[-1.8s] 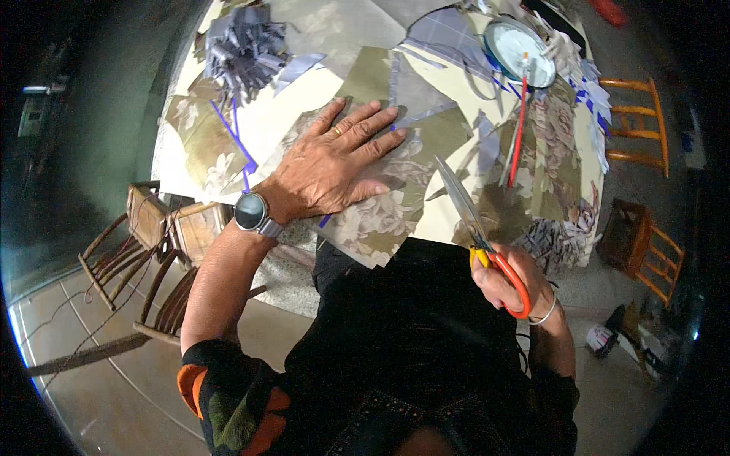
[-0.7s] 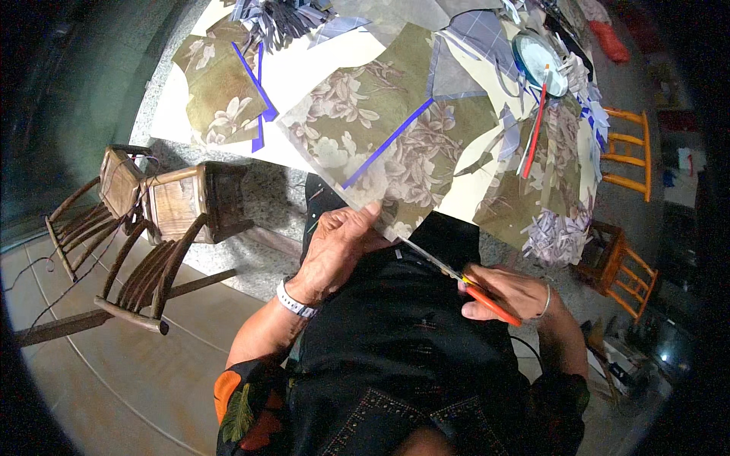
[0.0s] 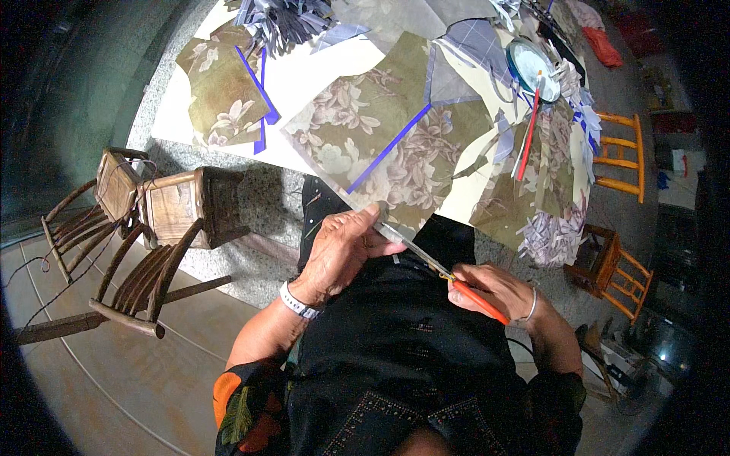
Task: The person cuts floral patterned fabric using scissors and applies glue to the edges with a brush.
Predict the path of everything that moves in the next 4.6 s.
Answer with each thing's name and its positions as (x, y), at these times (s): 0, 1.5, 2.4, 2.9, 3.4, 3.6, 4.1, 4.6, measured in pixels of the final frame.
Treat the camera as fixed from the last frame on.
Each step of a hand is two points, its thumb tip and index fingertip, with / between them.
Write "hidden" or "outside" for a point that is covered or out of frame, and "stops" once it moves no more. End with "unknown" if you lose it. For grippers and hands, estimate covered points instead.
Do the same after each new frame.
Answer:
olive floral fabric piece with blue stripe: (384, 139) (393, 153) stops
left hand: (369, 205)/(381, 224) (375, 200)/(385, 223) (366, 204)/(377, 225) (365, 200)/(383, 215) (358, 203)/(370, 210) (360, 204)/(371, 213) stops
right hand: (447, 298)/(462, 292) (447, 297)/(461, 289) (450, 301)/(465, 290) (442, 296)/(458, 285) (443, 298)/(461, 286) (444, 299)/(463, 286) (438, 296)/(448, 281) (438, 293)/(454, 282)

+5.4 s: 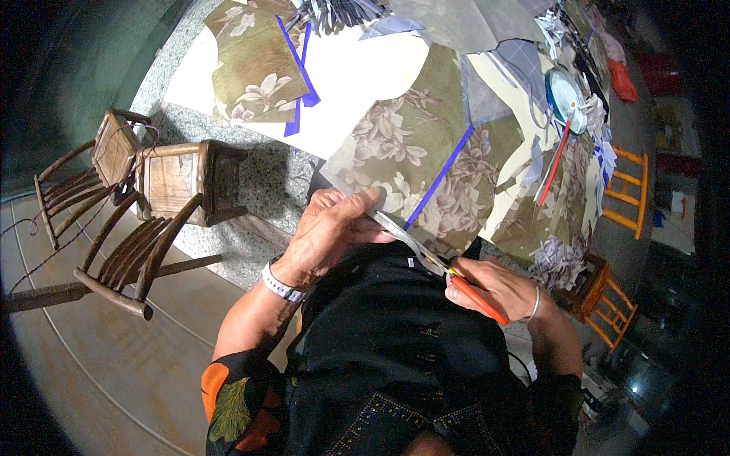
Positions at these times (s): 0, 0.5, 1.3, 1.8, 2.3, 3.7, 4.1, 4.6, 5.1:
scissors with orange and yellow handles: (447, 269) (443, 263) (431, 246) (423, 235) (423, 229) (410, 205) (403, 197) (396, 212) (419, 261)
olive floral fabric piece with blue stripe: (425, 160) (425, 152) (423, 144) (423, 136) (426, 130) (429, 125) stops
thin pale fabric trimming: (411, 244) (395, 229) (383, 209) (382, 199) (379, 197) (375, 197) (368, 202) (359, 207) hidden
left hand: (368, 195)/(379, 211) (368, 211)/(373, 207) (379, 210)/(383, 214) (380, 202)/(387, 207) (379, 204)/(384, 209) (382, 213)/(386, 215) unknown
right hand: (445, 297)/(456, 285) (441, 291)/(457, 284) (432, 281)/(449, 279) (423, 267)/(437, 266) (423, 255)/(439, 262) (410, 231)/(434, 245) (398, 220)/(410, 242) (394, 240)/(419, 244) (421, 295)/(446, 282)

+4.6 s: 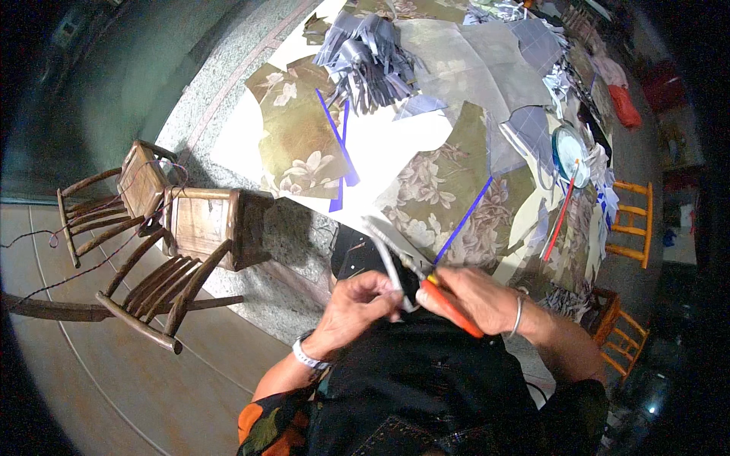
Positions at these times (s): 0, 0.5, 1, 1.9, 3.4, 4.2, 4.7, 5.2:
scissors with orange and yellow handles: (422, 274) (440, 315) (547, 279) (559, 277) (564, 272) stops
olive floral fabric piece with blue stripe: (456, 199) (456, 199) (463, 199) (461, 201) (447, 166) (452, 180) (442, 183) (467, 181)
left hand: (396, 296)/(396, 297) (341, 280)/(344, 271) (405, 269)/(443, 237) (410, 267)/(444, 241) (377, 178)/(384, 167) (378, 207)/(392, 200) (378, 218)/(388, 212) (398, 232)/(412, 232)
right hand: (422, 300)/(441, 301) (443, 344)/(462, 332) (538, 303)/(548, 301) (553, 298)/(570, 287) (532, 281)/(537, 274) (498, 276)/(495, 262) (503, 275)/(498, 261) (509, 269)/(504, 255)

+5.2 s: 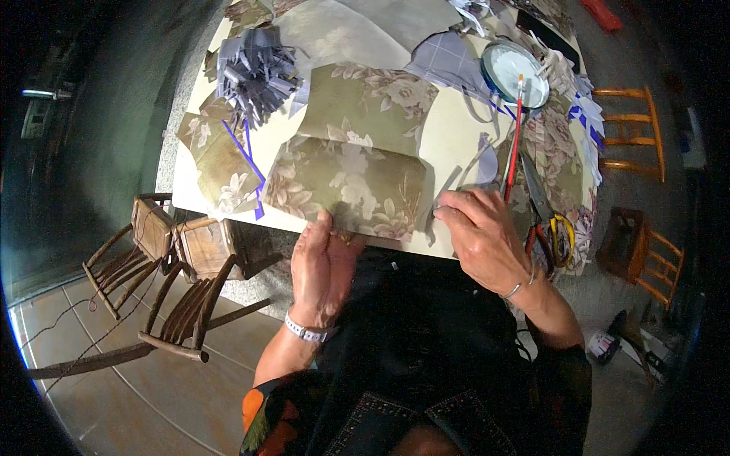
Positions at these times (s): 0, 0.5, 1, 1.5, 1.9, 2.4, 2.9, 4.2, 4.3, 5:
olive floral fabric piece with blue stripe: (356, 154) (371, 155) (372, 156) (370, 150) (370, 148) (367, 150) (369, 150) (368, 154) stops
red glue brush: (516, 142) (516, 142) (516, 142) (516, 142) (516, 142) (516, 142) (518, 137) (570, 133) (546, 150) (519, 151)
left hand: (315, 221)/(330, 217) (372, 248)/(378, 192) (386, 258)/(388, 190) (383, 244)/(383, 192) (383, 244)/(374, 211) (365, 231)/(360, 224) (355, 219)/(349, 218) (355, 214)/(348, 212) (355, 214)/(346, 212) (357, 216)/(354, 202)
right hand: (458, 227)/(445, 213) (470, 230)/(461, 215) (456, 247)/(446, 214) (443, 233)/(428, 194) (437, 231)/(426, 190) (440, 234)/(430, 194) (511, 191)/(500, 172) (573, 123)/(555, 121) (551, 139)/(533, 140) (516, 141)/(501, 144)

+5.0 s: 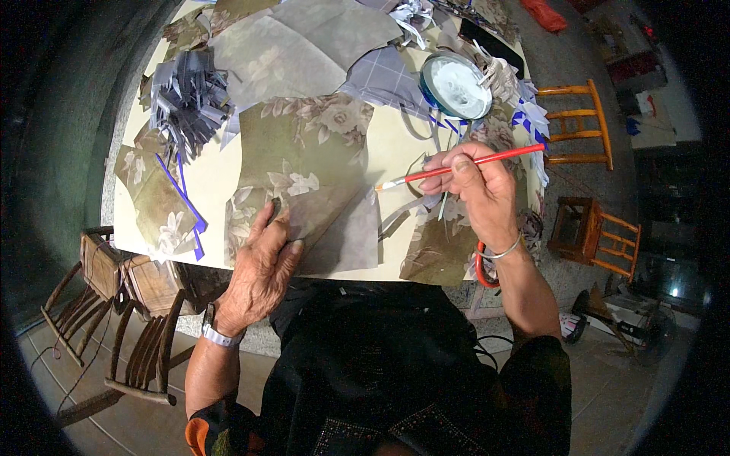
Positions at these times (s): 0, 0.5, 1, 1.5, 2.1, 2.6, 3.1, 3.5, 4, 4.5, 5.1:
red glue brush: (462, 166) (466, 218) (451, 286) (460, 298) (446, 248) (459, 240) (442, 260) (450, 296) (486, 284) (500, 280) (507, 271)
left hand: (297, 248)/(293, 234) (299, 248)/(297, 215) (298, 248)/(297, 217) (299, 248)/(299, 225) (298, 248)/(296, 227) (298, 247)/(298, 225) (298, 247)/(298, 222) (299, 247)/(299, 222) (291, 241)/(286, 211) (337, 233)/(321, 161) (363, 262)/(364, 193)
right hand: (459, 157)/(443, 160) (458, 218)/(443, 213) (429, 288)/(425, 279) (441, 291)/(434, 288) (431, 242)/(420, 239) (447, 231)/(437, 224) (426, 254)/(421, 247) (432, 290)/(427, 283) (485, 280)/(471, 280) (502, 275)/(484, 278) (507, 270)/(492, 269)

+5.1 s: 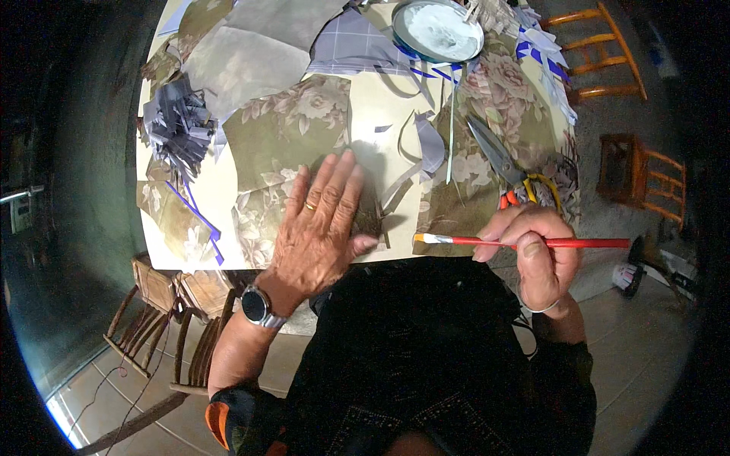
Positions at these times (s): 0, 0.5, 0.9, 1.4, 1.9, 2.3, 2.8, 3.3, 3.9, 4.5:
olive floral fabric piece with blue stripe: (299, 171) (297, 171) (296, 177) (288, 190) (286, 210) (311, 216) (303, 268) (291, 264) (312, 207) (312, 206)
red glue brush: (520, 242) (526, 234) (525, 229) (537, 225) (570, 206) (579, 120) (511, 54) (524, 51) stops
left hand: (375, 241)/(360, 169) (354, 245)/(375, 191) (362, 254)/(394, 219) (341, 264)/(356, 222) (337, 281)/(340, 232) (294, 257)/(284, 213) (192, 309)/(194, 298) (119, 213)/(134, 227) (224, 145)/(198, 113) (316, 282)/(327, 249)
right hand: (525, 238)/(507, 238) (531, 228)/(513, 230) (539, 224)/(521, 223) (556, 217)/(538, 219) (588, 195)/(567, 199) (592, 110)/(571, 102) (495, 50)/(485, 44) (505, 42)/(492, 36) stops

